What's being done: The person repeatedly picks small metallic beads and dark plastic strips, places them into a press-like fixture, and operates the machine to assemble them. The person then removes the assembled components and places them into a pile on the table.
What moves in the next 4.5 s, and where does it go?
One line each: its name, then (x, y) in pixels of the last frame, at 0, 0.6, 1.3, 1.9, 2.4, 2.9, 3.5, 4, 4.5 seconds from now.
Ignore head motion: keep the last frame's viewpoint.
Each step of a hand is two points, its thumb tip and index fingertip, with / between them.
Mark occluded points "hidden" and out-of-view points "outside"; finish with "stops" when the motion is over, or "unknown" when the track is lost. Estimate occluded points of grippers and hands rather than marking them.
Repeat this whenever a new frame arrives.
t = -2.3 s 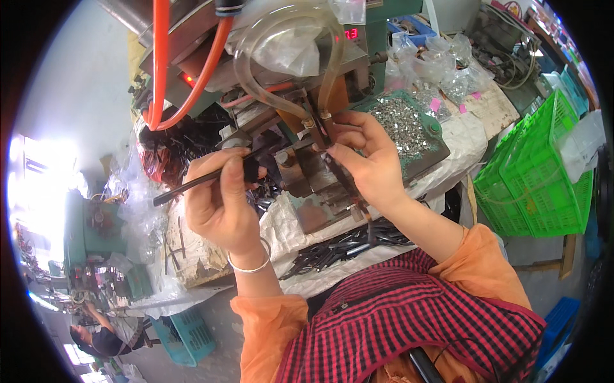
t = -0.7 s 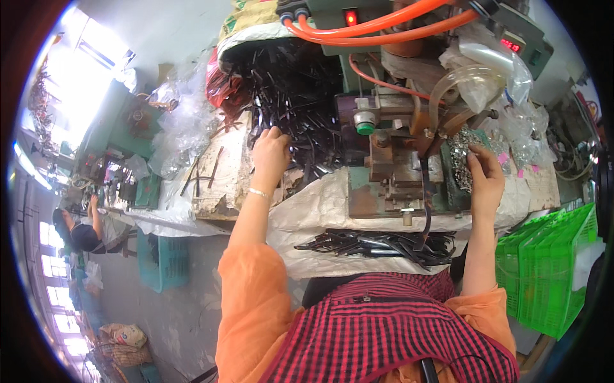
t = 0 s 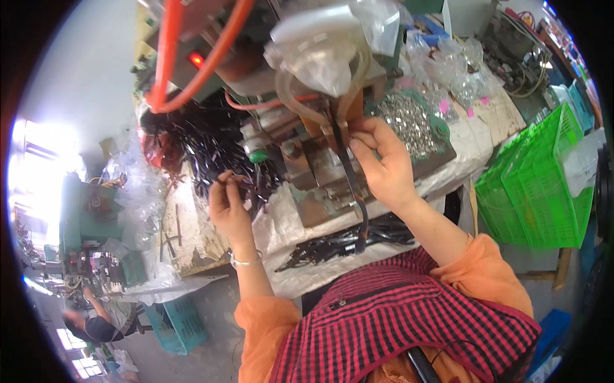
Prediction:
dark plastic strip: (233, 179) (347, 187) (361, 200) (361, 200) (361, 200) hidden hidden hidden hidden
dark plastic strip: hidden hidden hidden (302, 223) (257, 198) (238, 186) (359, 184) (362, 197) (362, 197)
left hand: (230, 179)/(231, 170) (356, 198)/(356, 193) (274, 224)/(273, 217) (297, 212)/(297, 214) (238, 188)/(246, 185) (254, 172)/(248, 163) (371, 202)/(372, 194) (214, 208)/(211, 212) (231, 210)/(225, 217)
right hand: (355, 143)/(352, 127) (395, 137)/(396, 118) (414, 127)/(414, 122) (432, 145)/(432, 137) (349, 138)/(353, 120) (349, 158)/(352, 120) (411, 132)/(413, 127) (417, 120)/(416, 115) (430, 152)/(428, 144)

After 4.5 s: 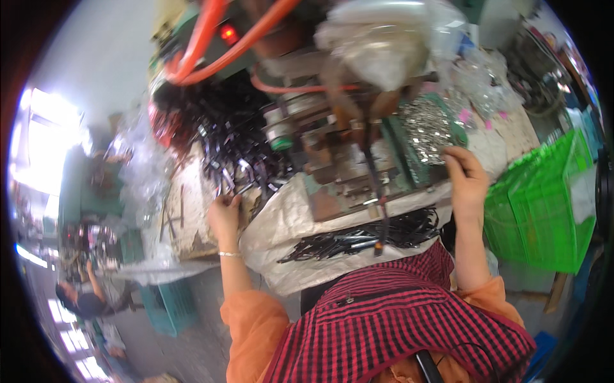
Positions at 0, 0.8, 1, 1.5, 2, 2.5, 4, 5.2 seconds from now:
dark plastic strip: (240, 192) (300, 216) (372, 203) (381, 195) (383, 196) (383, 196) hidden hidden
dark plastic strip: hidden hidden hidden hidden hidden (215, 169) (380, 194) (378, 197)
left hand: (237, 196)/(230, 203) (324, 198)/(315, 191) (367, 196)/(378, 188) (371, 192)/(383, 180) (207, 174)/(207, 169) (223, 167)/(211, 159) (369, 192)/(383, 184) (245, 169)/(243, 169)
right hand: (447, 159)/(445, 151) (367, 144)/(373, 113) (390, 153)/(386, 127) (427, 130)/(429, 124) (429, 123)/(428, 116) (448, 155)/(449, 145) (433, 130)/(436, 122) (430, 148)/(428, 136)

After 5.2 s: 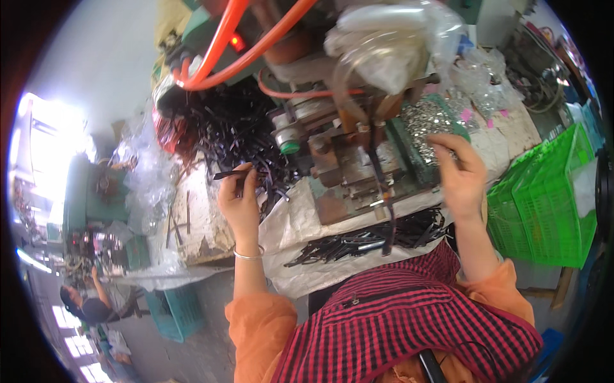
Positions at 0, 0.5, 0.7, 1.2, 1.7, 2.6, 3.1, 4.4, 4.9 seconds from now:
dark plastic strip: (235, 174) (250, 185) (248, 152) (383, 193) (387, 196) (387, 196) (387, 196) hidden hidden
dark plastic strip: hidden hidden hidden hidden hidden (242, 161) (251, 195) (389, 196) (389, 196)
left hand: (252, 173)/(250, 174) (260, 175)/(260, 172) (273, 139)/(261, 134) (393, 201)/(393, 196) (293, 240)/(289, 233) (247, 155)/(247, 149) (291, 165)/(284, 163) (322, 234)/(323, 227) (262, 176)/(266, 167)
right hand: (435, 149)/(432, 137) (380, 142)/(389, 112) (376, 144)/(384, 109) (428, 140)/(433, 131) (468, 130)/(463, 126) (414, 150)/(411, 138) (374, 143)/(381, 113) (449, 134)/(447, 126) (444, 140)/(443, 133)

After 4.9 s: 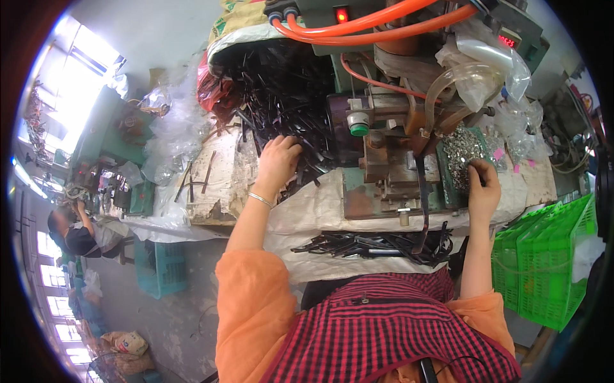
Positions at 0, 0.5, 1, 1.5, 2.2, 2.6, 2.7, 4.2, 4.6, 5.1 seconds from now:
dark plastic strip: hidden hidden (275, 152) (401, 196) (442, 210) (442, 210) (442, 210) hidden hidden hidden
bunch of dark plastic strips: hidden hidden hidden hidden hidden (262, 108) (274, 120) hidden hidden hidden
dark plastic strip: hidden hidden hidden hidden hidden hidden hidden (274, 181) (395, 188) (418, 197)
left hand: (294, 157)/(300, 150) (286, 164)/(293, 156) (287, 158)/(285, 155) (408, 218)/(422, 213) (254, 102)/(250, 99) (275, 106)/(276, 111) (280, 116)/(280, 116) (267, 179)/(268, 175) (389, 241)/(382, 241) (418, 235)/(419, 229)
right hand: (473, 170)/(474, 163) (438, 150)/(439, 139) (417, 154)/(429, 125) (459, 170)/(466, 160) (481, 168)/(483, 163) (479, 170)/(480, 165) (480, 168)/(481, 161) (484, 203)/(491, 187) (461, 174)/(466, 170) (468, 160)/(472, 158)

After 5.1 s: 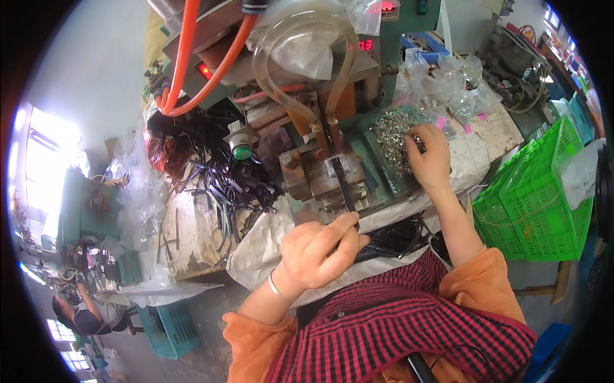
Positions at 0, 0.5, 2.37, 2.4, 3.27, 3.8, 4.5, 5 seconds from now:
dark plastic strip: hidden hidden (336, 187) (344, 198) (353, 206) (353, 206) (353, 206) hidden
dark plastic strip: hidden hidden hidden hidden hidden (206, 212) (232, 203) (346, 193)
left hand: (361, 235)/(354, 230) (321, 259)/(318, 255) (338, 207)/(338, 202) (352, 211)/(351, 205) (202, 202)/(197, 193) (210, 216)/(208, 209) (227, 196)/(234, 190) (362, 213)/(356, 204)
right hand: (407, 142)/(410, 138) (412, 138)/(409, 129) (393, 158)/(396, 139) (404, 153)/(409, 139) (430, 151)/(429, 144) (455, 170)/(454, 162) (347, 156)/(355, 129) (409, 154)/(412, 142)

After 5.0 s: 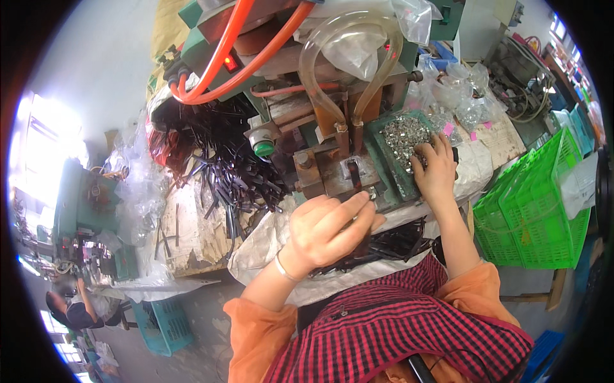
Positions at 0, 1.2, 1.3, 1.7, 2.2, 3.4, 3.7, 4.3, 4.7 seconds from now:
dark plastic strip: (361, 196) (364, 208) (364, 208) (364, 208) (364, 208) hidden hidden hidden hidden
bunch of dark plastic strips: hidden (233, 168) (240, 171) (241, 187) hidden hidden hidden hidden hidden
dark plastic strip: hidden hidden hidden hidden (231, 236) (371, 193) (383, 201) stops
left hand: (373, 217)/(370, 208) (222, 174)/(222, 163) (228, 180)/(226, 169) (217, 207)/(211, 214) (233, 241)/(225, 245) (368, 189)/(383, 206) (323, 222)/(326, 218) (202, 228)/(201, 234) (230, 162)/(229, 162)
right hand: (416, 159)/(419, 148) (426, 149)/(426, 145) (424, 150)/(424, 143) (413, 161)/(411, 148) (347, 160)/(353, 131) (414, 145)/(418, 144) (425, 143)/(424, 141) (438, 151)/(433, 146) (415, 147)/(418, 139)

